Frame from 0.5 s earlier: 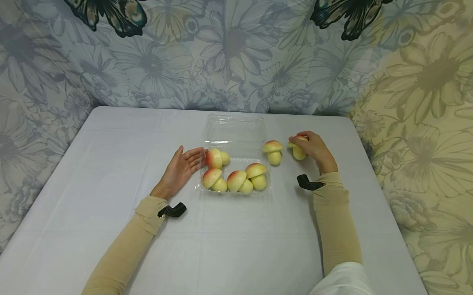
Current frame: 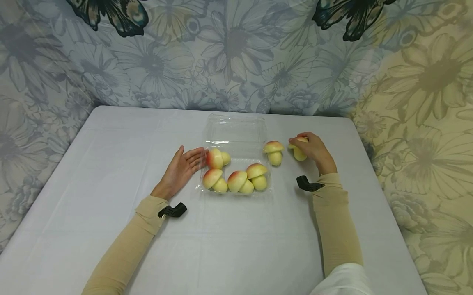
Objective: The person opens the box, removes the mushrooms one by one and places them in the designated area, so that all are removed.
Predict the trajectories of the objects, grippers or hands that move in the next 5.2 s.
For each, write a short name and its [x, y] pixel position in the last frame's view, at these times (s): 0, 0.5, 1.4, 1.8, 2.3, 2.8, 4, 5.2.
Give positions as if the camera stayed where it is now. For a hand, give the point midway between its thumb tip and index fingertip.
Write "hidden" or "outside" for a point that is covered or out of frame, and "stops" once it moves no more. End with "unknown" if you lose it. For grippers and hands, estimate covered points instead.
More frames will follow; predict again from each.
right hand: [301, 137] [301, 136] [308, 125] [301, 117] [283, 113] [252, 115] [221, 129] [212, 149]

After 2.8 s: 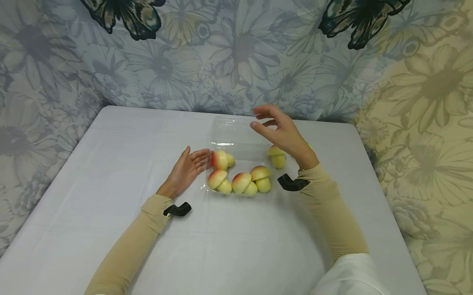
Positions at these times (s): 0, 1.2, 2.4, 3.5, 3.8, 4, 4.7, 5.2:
yellow toy mushroom with red-tinted cap: [222, 160] [222, 160] [222, 160] [228, 163] [230, 164] [231, 165] [232, 164] [234, 160]
right hand: [259, 117] [229, 130] [219, 150] [226, 164] [229, 166] [231, 167] [231, 165] [233, 158]

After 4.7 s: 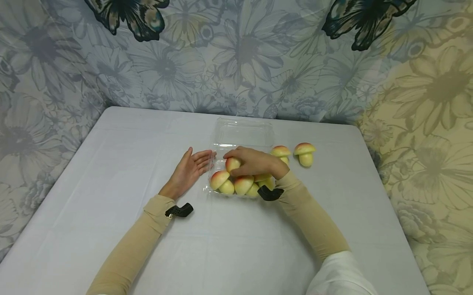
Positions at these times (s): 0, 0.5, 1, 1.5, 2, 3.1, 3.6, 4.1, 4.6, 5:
yellow toy mushroom with red-tinted cap: [234, 166] [237, 161] [240, 153] [249, 146] [255, 142] [274, 135] [279, 136] [284, 135] [289, 133] [295, 131]
right hand: [233, 166] [236, 159] [240, 152] [248, 140] [255, 136] [273, 127] [281, 128] [286, 127] [291, 124] [296, 122]

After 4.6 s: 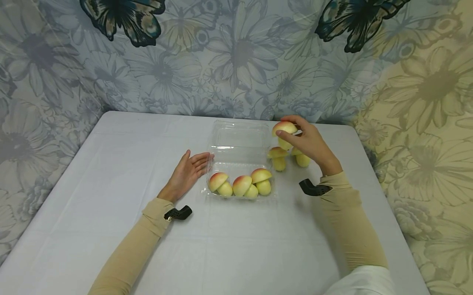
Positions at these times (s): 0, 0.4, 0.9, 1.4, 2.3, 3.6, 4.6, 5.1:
yellow toy mushroom with red-tinted cap: [285, 134] [290, 132] [299, 128] [309, 126] [327, 123] [334, 129] [339, 138] [337, 142]
right hand: [287, 125] [291, 123] [301, 119] [312, 115] [330, 112] [338, 117] [343, 126] [341, 131]

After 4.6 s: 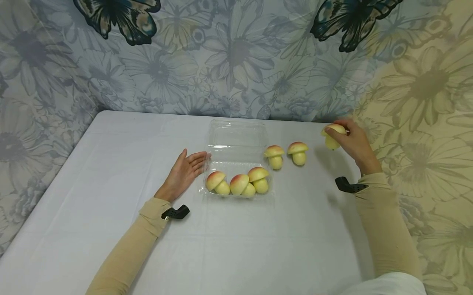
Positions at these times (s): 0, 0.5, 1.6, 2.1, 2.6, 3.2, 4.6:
yellow toy mushroom with red-tinted cap: [334, 136] [332, 140] [327, 149] [327, 151] stops
right hand: [338, 125] [336, 129] [332, 137] [331, 140] [332, 142] [333, 141] [328, 126]

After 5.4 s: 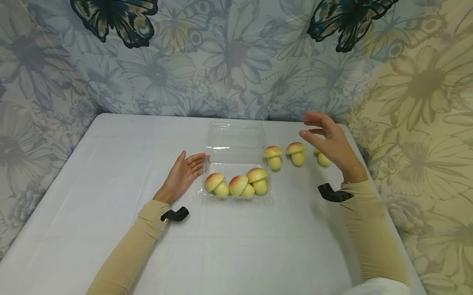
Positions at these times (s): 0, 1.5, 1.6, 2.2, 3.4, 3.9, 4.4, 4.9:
right hand: [311, 124] [272, 143] [271, 146] [263, 156] [258, 170] [256, 173] [254, 175] [254, 177]

